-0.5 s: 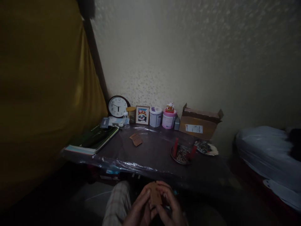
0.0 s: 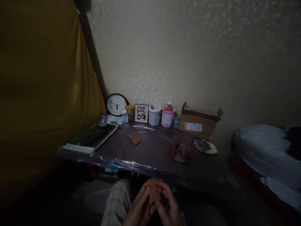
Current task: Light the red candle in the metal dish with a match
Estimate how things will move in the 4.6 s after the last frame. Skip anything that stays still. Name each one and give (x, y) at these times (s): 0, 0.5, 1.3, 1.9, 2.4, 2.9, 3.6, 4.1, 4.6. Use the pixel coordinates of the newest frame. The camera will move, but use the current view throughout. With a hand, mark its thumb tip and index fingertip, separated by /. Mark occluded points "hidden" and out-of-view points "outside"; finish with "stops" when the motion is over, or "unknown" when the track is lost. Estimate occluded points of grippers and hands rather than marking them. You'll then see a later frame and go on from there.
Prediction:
small brown matchbox: (154, 191) (152, 191) (153, 200) (153, 202) (151, 205) (152, 204) (152, 204) (151, 203) (150, 201)
right hand: (155, 198)/(155, 183) (153, 197)/(154, 183) (158, 183)/(159, 189) (159, 187)/(153, 189) (157, 190)/(155, 197) (159, 193)/(159, 199) (173, 180)/(167, 179) (166, 182)/(166, 187) (166, 182)/(169, 189)

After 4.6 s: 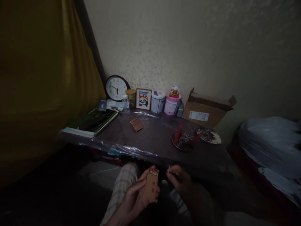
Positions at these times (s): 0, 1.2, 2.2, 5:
small brown matchbox: (151, 186) (152, 176) (160, 175) (158, 171)
wooden matchstick: (169, 169) (163, 172) (169, 175) (171, 168)
right hand: (168, 171)/(171, 176) (157, 186)/(160, 169) (163, 181)/(166, 168) (169, 172)/(167, 161)

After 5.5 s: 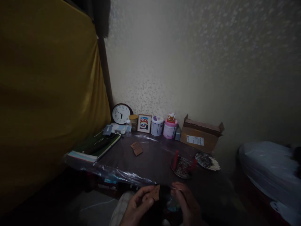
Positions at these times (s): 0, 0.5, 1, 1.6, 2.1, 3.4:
small brown matchbox: (154, 193) (157, 194) (157, 192) (157, 191) (157, 191) (159, 189)
wooden matchstick: (174, 188) (172, 189) (168, 189) (164, 192) (164, 193) (167, 186)
left hand: (153, 198)/(155, 189) (152, 199)/(156, 190) (153, 196)/(155, 189) (153, 194)/(153, 191) (154, 195)/(152, 192) (156, 191)/(155, 190)
right hand: (177, 190)/(173, 188) (172, 191)/(171, 190) (174, 193)/(170, 190) (168, 196)/(165, 193) (169, 197)/(164, 194) (173, 191)/(170, 191)

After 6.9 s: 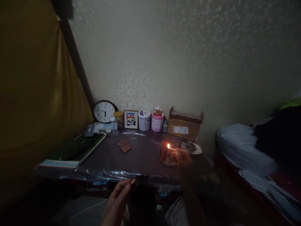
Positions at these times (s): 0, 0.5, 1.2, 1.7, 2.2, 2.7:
wooden matchstick: (172, 149) (172, 143) (168, 142) stops
right hand: (176, 149)/(176, 150) (174, 144)/(175, 145) (172, 140)/(171, 142) stops

